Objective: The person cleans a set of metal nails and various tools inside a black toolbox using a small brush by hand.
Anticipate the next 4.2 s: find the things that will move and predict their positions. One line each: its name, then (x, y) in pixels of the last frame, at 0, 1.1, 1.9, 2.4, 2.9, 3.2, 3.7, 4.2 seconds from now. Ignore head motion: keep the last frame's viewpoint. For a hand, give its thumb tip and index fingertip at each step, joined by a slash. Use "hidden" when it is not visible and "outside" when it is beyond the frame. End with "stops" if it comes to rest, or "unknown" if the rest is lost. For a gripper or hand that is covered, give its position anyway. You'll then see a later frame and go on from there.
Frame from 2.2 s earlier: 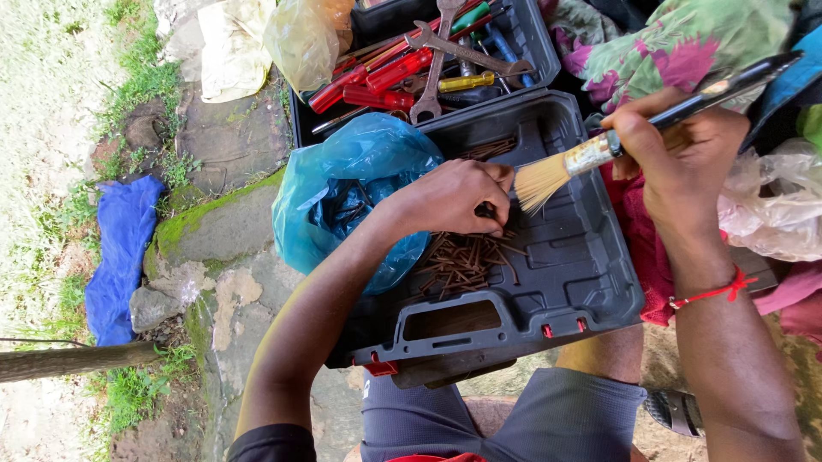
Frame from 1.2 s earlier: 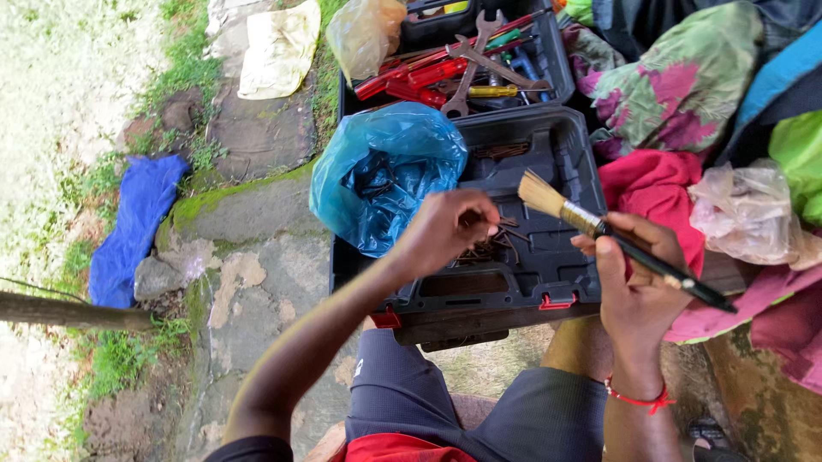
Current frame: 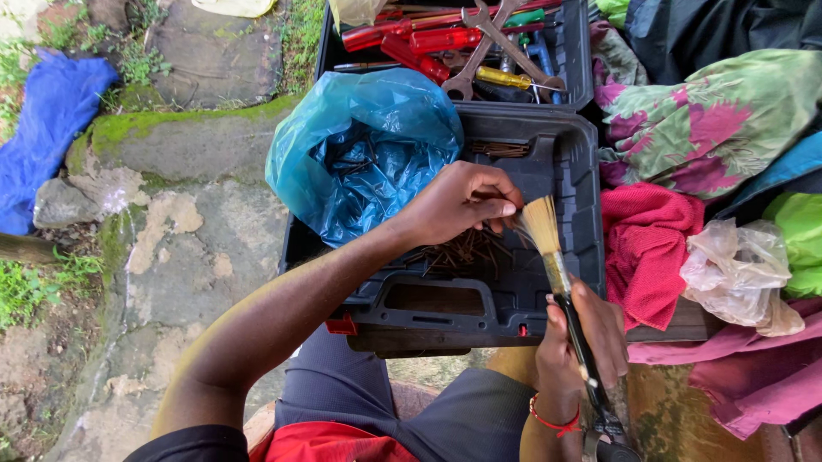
paintbrush with black handle: (566, 312) (555, 308) (604, 318) (643, 185) (645, 123) (630, 121) (601, 145) (602, 148)
rusty nail: (519, 225) hidden hidden (529, 144) (531, 161) (517, 163) hidden hidden
left hand: (512, 208)/(517, 208) (516, 213)/(518, 209) (528, 163)/(532, 160) (550, 113)/(550, 118) (540, 139)/(546, 145) (526, 142)/(550, 144) (538, 130)/(550, 132) (533, 138)/(544, 135)
right hand: (560, 297)/(580, 285) (551, 301)/(568, 286) (600, 314)/(615, 292) (634, 171)/(628, 167) (632, 117)/(619, 122) (614, 112)/(606, 117) (583, 133)/(585, 135) (586, 138)/(586, 143)

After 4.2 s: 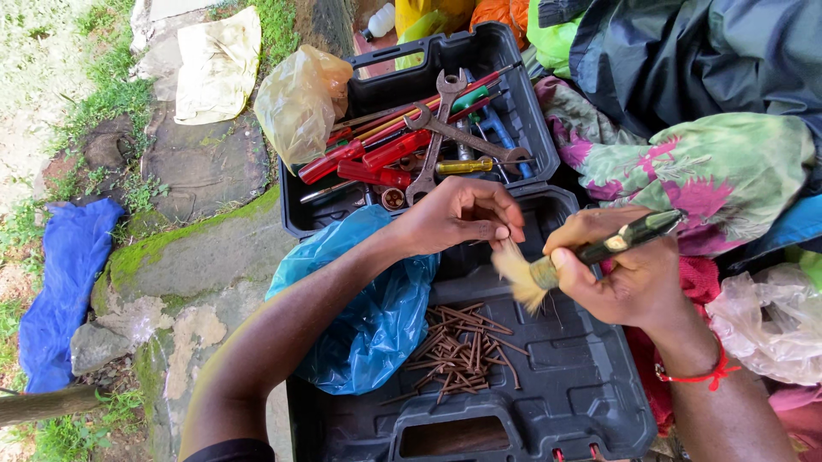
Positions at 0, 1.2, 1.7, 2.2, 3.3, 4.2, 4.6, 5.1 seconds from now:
paintbrush with black handle: (581, 257) (638, 281) (627, 295) (597, 317) (576, 268) (655, 230) stops
rusty nail: hidden (497, 266) (499, 266) (491, 273) (494, 278) (510, 233) hidden hidden
left hand: (506, 233)/(517, 226) (499, 244)/(512, 230) (501, 240)/(512, 230) (503, 246)/(511, 236) (506, 257)/(506, 253) (511, 225)/(502, 209) (506, 263)/(498, 245) (489, 351)/(496, 322)
right hand: (559, 247)/(561, 251) (589, 261)/(591, 260) (581, 273)/(582, 272) (556, 286)/(556, 285) (549, 253)/(553, 253) (651, 214)/(634, 216) (637, 211)/(626, 214) (652, 213)/(631, 219)

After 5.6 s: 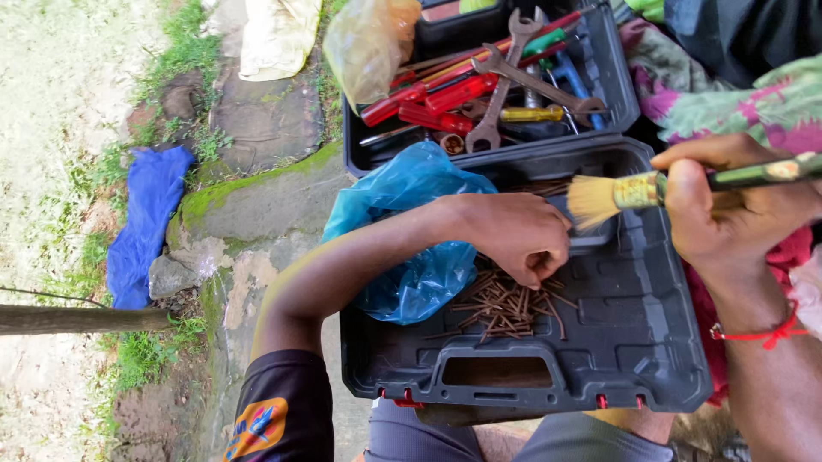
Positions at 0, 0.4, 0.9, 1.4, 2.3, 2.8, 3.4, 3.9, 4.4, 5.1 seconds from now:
paintbrush with black handle: (694, 185) (663, 189) (714, 218) (627, 259) (633, 251) (668, 207) (665, 238) (663, 212) (657, 233) (680, 208)
left hand: (529, 287)/(530, 270) (559, 219)/(582, 204) (559, 198)/(566, 201) (558, 205)/(560, 209) (549, 192)/(571, 188) (550, 207)/(567, 199) (549, 214)/(570, 208) (558, 205)/(582, 193) (556, 199)/(571, 197) (557, 194)/(578, 191)
right hand: (686, 164)/(670, 170) (675, 187)/(669, 154) (684, 195)/(705, 172) (583, 248)/(598, 243) (601, 245)/(597, 226) (631, 190)/(627, 193) (615, 222)/(618, 212) (638, 196)/(646, 184) (624, 220)/(634, 198) (634, 192)/(657, 176)

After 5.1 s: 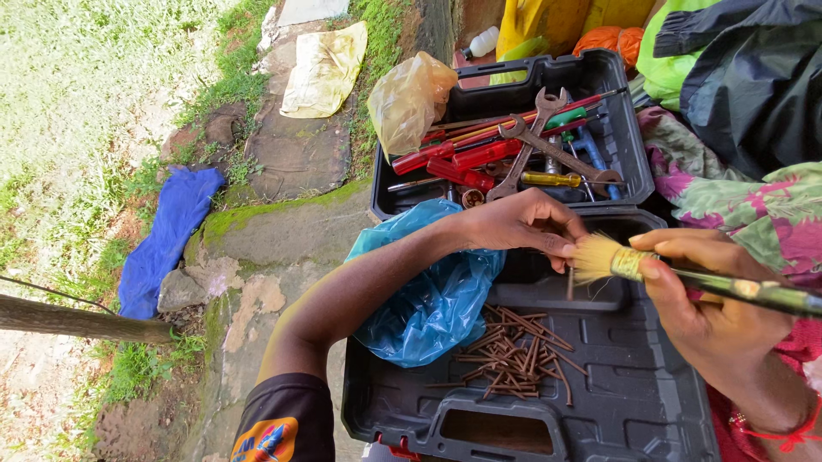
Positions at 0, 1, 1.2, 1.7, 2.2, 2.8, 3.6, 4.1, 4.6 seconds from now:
paintbrush with black handle: (687, 277) (681, 262) (654, 290) (647, 290) (658, 292) (703, 276) (681, 266) (669, 278) (649, 289)
rusty nail: (570, 280) (554, 283) (555, 287) (556, 282) (557, 276) (557, 281) (564, 281) (569, 281) (559, 277)
left hand: (571, 250)/(590, 249) (566, 263)/(591, 251) (564, 262)/(589, 252) (566, 262)/(585, 252) (569, 262)/(591, 253) (570, 259)/(593, 253) (572, 256)/(589, 254) (573, 256)/(575, 256) (569, 253)/(569, 253)
right hand: (644, 257)/(667, 245) (670, 249)/(680, 247) (624, 271)/(631, 264) (615, 275)/(627, 275) (624, 273)/(629, 274) (675, 255)/(680, 249) (639, 256)/(640, 252) (629, 259)/(642, 249) (598, 296)/(597, 277)

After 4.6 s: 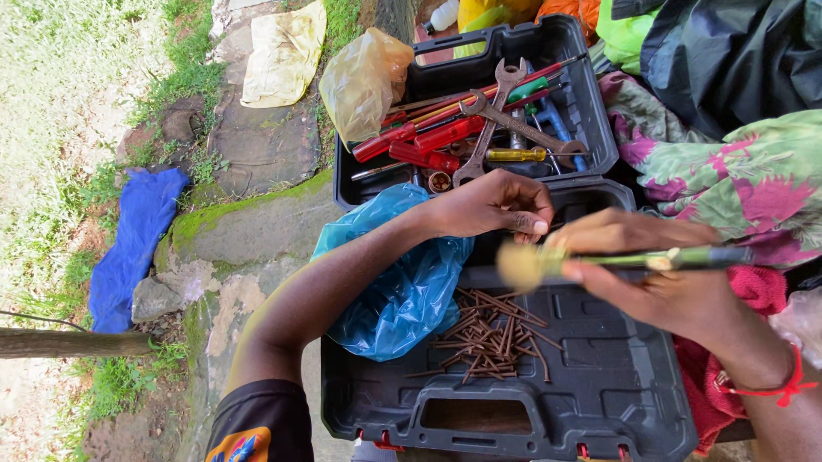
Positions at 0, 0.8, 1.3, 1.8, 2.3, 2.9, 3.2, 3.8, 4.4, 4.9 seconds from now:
paintbrush with black handle: (616, 262) (595, 292) (650, 265) (625, 265) (603, 289) (698, 234) (705, 230) (700, 233) (731, 170) (656, 209)
rusty nail: (534, 255) (519, 250) (523, 262) (529, 270) (528, 259) (555, 217) hidden hidden hidden hidden
rusty nail: hidden hidden hidden hidden hidden hidden hidden hidden (566, 206) (550, 164)
left hand: (542, 230)/(543, 230) (542, 231)/(545, 237) (543, 238)/(551, 242) (536, 238)/(552, 238) (545, 233)/(552, 238) (539, 249)/(534, 228) (540, 253)/(539, 240) (522, 315)/(526, 297) (549, 207)/(548, 205) (541, 191)/(553, 147)
right hand: (567, 274)/(564, 255) (558, 292)/(554, 280) (602, 246)/(601, 246) (582, 252)/(586, 243) (573, 286)/(574, 286) (671, 204)/(660, 215) (683, 196)/(672, 213) (659, 206)/(659, 215) (698, 179)/(703, 168) (614, 197)/(622, 177)

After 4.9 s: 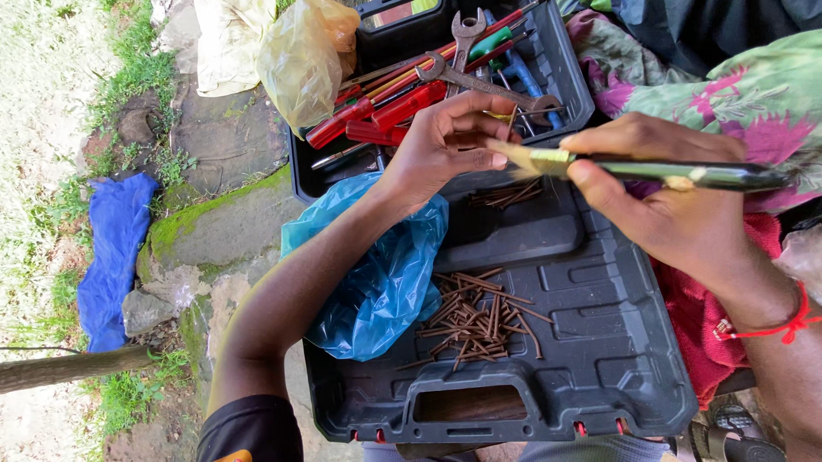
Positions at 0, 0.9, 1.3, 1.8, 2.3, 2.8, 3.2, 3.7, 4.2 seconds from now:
paintbrush with black handle: (623, 168) (627, 195) (595, 210) (645, 206) (626, 176) (604, 179) (653, 163) (586, 184) (590, 193)
rusty nail: (510, 126) (504, 140) (510, 134) (499, 145) (502, 153) (499, 156) (504, 143) (500, 152) (500, 143)
left hand: (504, 158)/(512, 106) (501, 168)/(514, 115) (499, 168)/(515, 121) (494, 169)/(514, 133) (497, 170)/(518, 131) (499, 172)/(521, 132) (500, 173)/(519, 139) (496, 173)/(525, 135) (493, 174)/(523, 138)
right hand: (576, 160)/(582, 136) (577, 172)/(583, 160) (563, 192)/(560, 178) (580, 185)/(579, 175) (585, 169)/(594, 151) (571, 176)/(574, 156) (607, 151)/(616, 133) (563, 186)/(565, 161) (563, 178)/(561, 165)

